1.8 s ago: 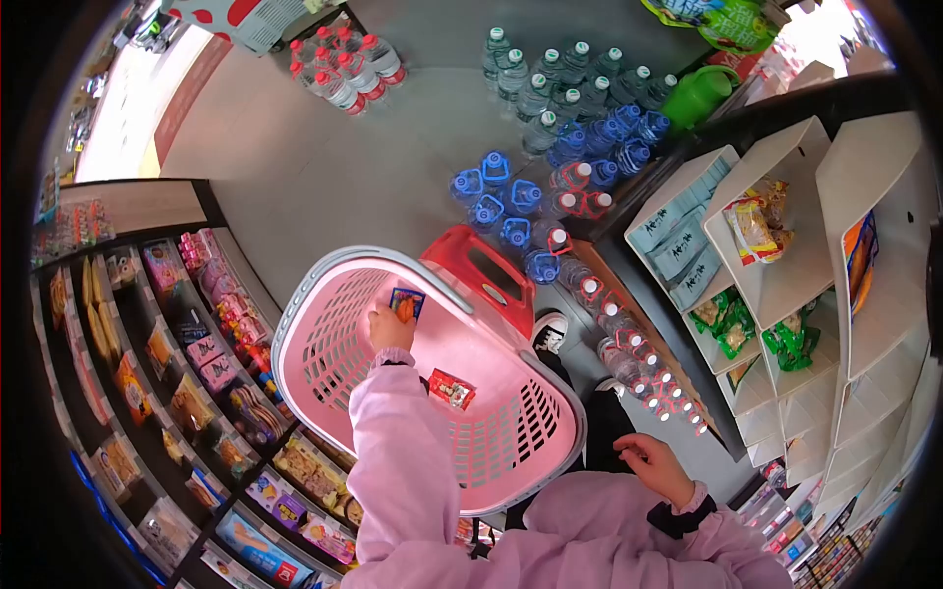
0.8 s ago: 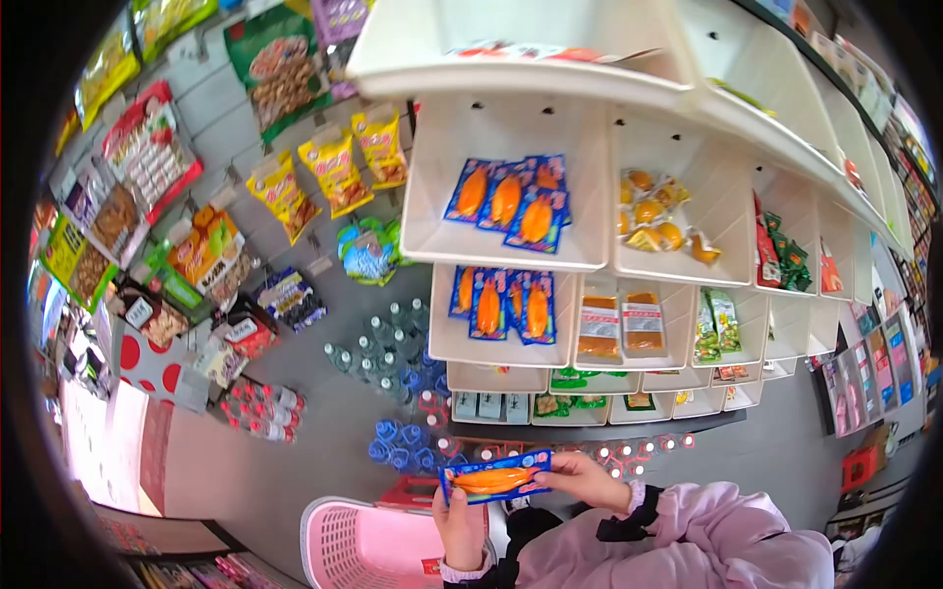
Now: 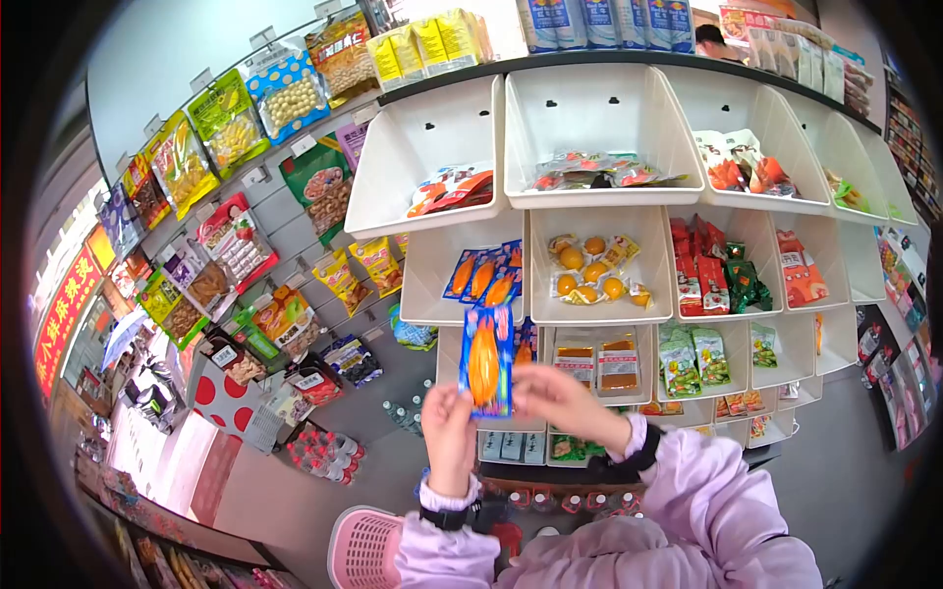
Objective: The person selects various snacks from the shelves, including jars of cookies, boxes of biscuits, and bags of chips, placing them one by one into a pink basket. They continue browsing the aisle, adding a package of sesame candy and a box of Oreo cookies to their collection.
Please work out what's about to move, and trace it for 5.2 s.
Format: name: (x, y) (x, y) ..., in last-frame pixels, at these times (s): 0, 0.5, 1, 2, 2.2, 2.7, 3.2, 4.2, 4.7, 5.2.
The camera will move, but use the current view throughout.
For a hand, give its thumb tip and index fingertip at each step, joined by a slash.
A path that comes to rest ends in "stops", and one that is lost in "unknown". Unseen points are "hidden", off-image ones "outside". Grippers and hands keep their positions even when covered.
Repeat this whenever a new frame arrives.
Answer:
blue snack packet with orange picture: (486, 361) (466, 279) (454, 291) stops
small red snack packet: hidden hidden hidden (455, 586) outside (449, 571) (503, 524) (739, 298) (709, 297) (712, 285)
left hand: (467, 395)/(461, 386) (445, 284)/(444, 284) (412, 354)/(400, 334) (441, 586)/(432, 583) outside/(437, 587) (444, 574)/(441, 575) (483, 526)/(479, 521) (753, 315)/(737, 294) (708, 305)/(697, 301) (707, 425)/(711, 410)
right hand: (520, 400)/(507, 376) (469, 293)/(468, 289) (457, 327)/(443, 302) (509, 509)/(507, 511) (512, 515)/(510, 517) (506, 514)/(504, 515) (521, 531)/(510, 514) (762, 313)/(761, 292) (746, 307)/(738, 288) (754, 418)/(749, 410)

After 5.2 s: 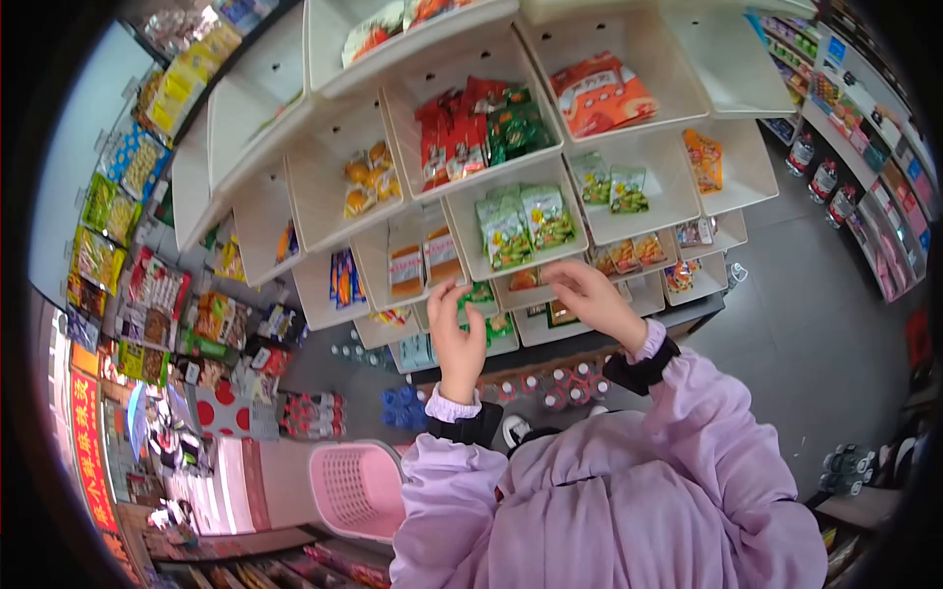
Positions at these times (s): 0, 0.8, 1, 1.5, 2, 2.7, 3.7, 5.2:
pink shopping basket: (359, 489) (359, 489) (359, 489) (359, 489) (359, 489) (372, 497) (394, 505) outside
red plastic stool: (477, 455) (477, 455) (477, 455) (477, 455) (477, 455) (428, 519) (444, 516) (625, 576)
left hand: (469, 308)/(467, 289) (485, 450)/(482, 443) (466, 474)/(463, 466) (442, 571)/(441, 566) (450, 565)/(454, 560) (405, 531)/(412, 527) (409, 538)/(410, 535) outside
right hand: (557, 289)/(548, 278) (579, 417)/(574, 412) (551, 440)/(549, 435) (464, 517)/(461, 512) (449, 513)/(449, 511) (462, 489)/(463, 487) (449, 470)/(450, 469) (629, 564)/(627, 566)

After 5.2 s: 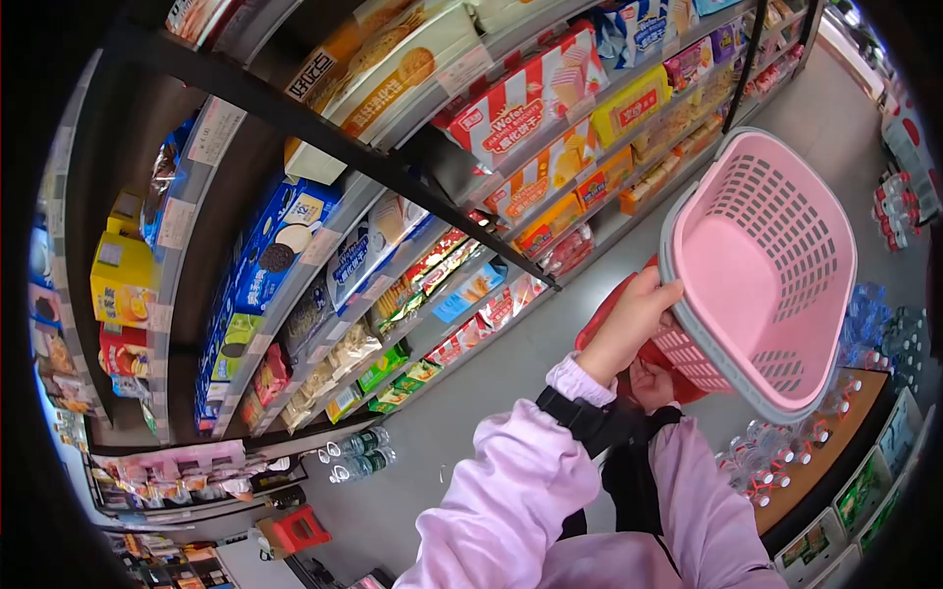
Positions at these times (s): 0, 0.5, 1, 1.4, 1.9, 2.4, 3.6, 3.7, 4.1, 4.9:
pink shopping basket: (754, 272) (488, 296) (483, 323) (336, 572) stops
red plastic stool: (634, 336) (543, 296) (450, 453) stops
left hand: (681, 281)/(688, 281) (527, 320)/(540, 327) (515, 362)/(523, 364) (506, 414)/(514, 409) (456, 518)/(461, 499) (450, 553)/(459, 535) unknown
right hand: (647, 362)/(644, 354) (595, 343)/(589, 332) (548, 448)/(531, 443) (549, 559)/(545, 537) (604, 575)/(597, 552) (520, 580)/(512, 565) unknown

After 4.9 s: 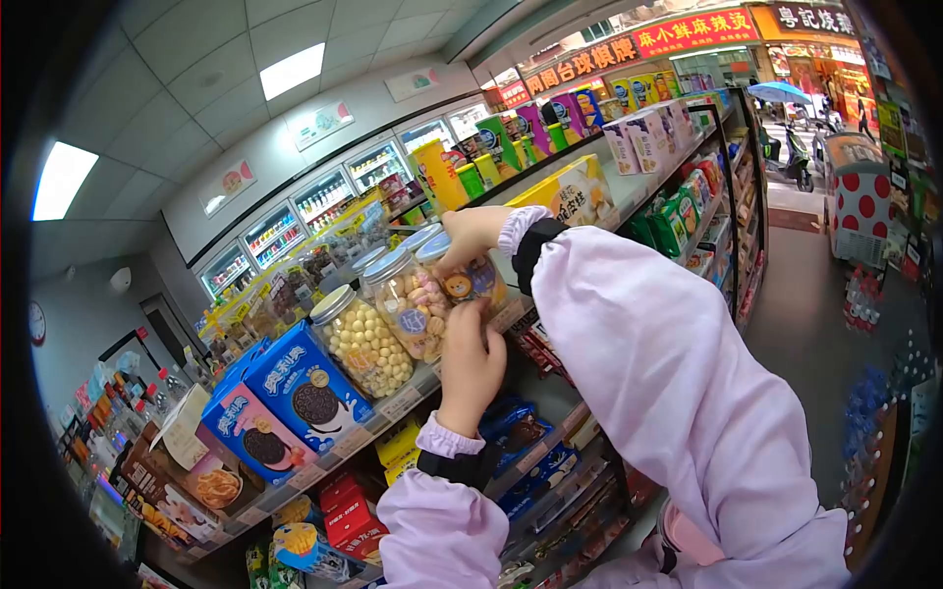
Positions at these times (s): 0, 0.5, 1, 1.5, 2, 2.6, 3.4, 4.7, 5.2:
cookie jar with bear label: (466, 274) (463, 267) (471, 227) (533, 527) outside (723, 514) (735, 473) hidden hidden
left hand: (487, 327)/(485, 302) (490, 330)/(486, 304) (499, 341)/(479, 309) (555, 562)/(511, 500) outside (719, 533)/(718, 492) (732, 475)/(730, 465) (513, 490)/(506, 455) (419, 404)/(391, 356)
right hand: (446, 275)/(457, 241) (439, 270)/(459, 214) (443, 232)/(472, 152) (539, 569)/(515, 492) outside/(611, 587) (733, 520)/(740, 497) (740, 480)/(748, 463) (568, 474)/(555, 442) (376, 294)/(409, 236)

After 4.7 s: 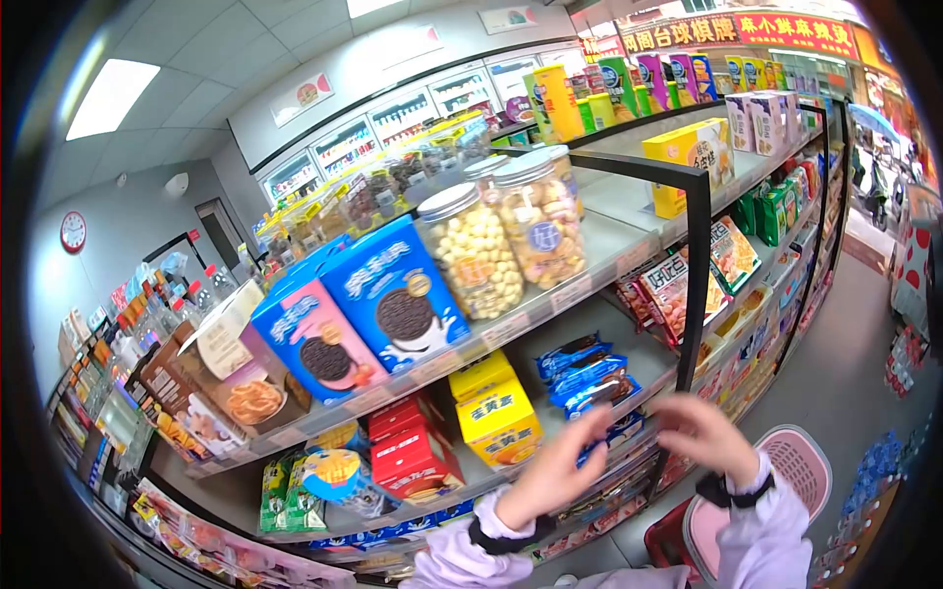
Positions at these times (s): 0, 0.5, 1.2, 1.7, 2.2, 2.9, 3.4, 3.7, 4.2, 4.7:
jar of pastel snacks with light blue lid: (541, 221) (540, 222) (678, 289) (758, 483) (770, 519) (773, 494) hidden hidden hidden hidden
jar of yellow ball cookies with yellow lid: (473, 253) (473, 253) (473, 253) (473, 253) (473, 253) (473, 253) (473, 253) (473, 253) (480, 251) (512, 227)
left hand: (603, 450)/(606, 409) (540, 334)/(519, 273) (685, 375)/(624, 281) (747, 515)/(757, 463) (752, 535)/(769, 496) (733, 525)/(737, 507) (714, 453)/(721, 434) (551, 413)/(543, 368) (478, 373)/(456, 319) (505, 373)/(461, 315)
right hand: (664, 442)/(659, 405) (508, 198)/(548, 146) (690, 310)/(719, 192) (775, 492)/(804, 448) (776, 516)/(790, 505) (772, 494)/(782, 483) (727, 474)/(722, 454) (607, 375)/(602, 314) (436, 234)/(460, 185) (496, 229)/(527, 154)

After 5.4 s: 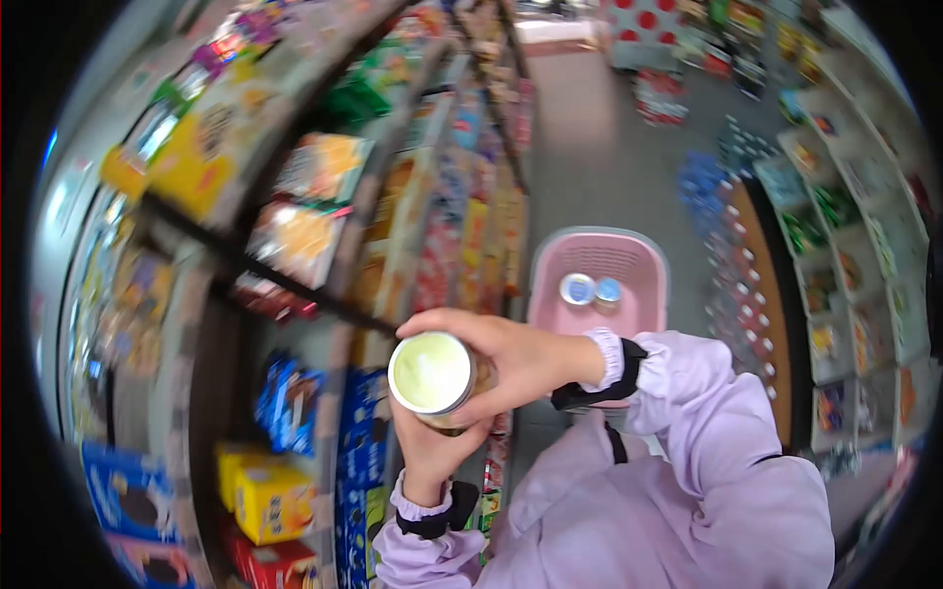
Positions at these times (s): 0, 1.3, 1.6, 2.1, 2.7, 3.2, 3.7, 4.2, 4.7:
jar of yellow ball cookies with yellow lid: (439, 380) (614, 316) stops
blue Oreo box: (130, 493) (130, 493) (130, 493) (130, 493) (130, 493) (131, 496) (108, 491) (414, 372) (573, 342)
left hand: (492, 417)/(425, 359) (608, 337)/(603, 323) (596, 362)/(595, 350) (550, 408)/(546, 387) (240, 588)/(200, 572) (202, 570)/(160, 561) (175, 542)/(132, 536) (417, 442)/(369, 401) (563, 361)/(565, 363)
right hand: (460, 423)/(406, 331) (618, 316)/(619, 304) (605, 317)/(610, 311) (570, 389)/(563, 372) (192, 530)/(150, 497) (132, 500)/(109, 454) (134, 510)/(89, 444) (451, 400)/(426, 326) (600, 347)/(599, 340)

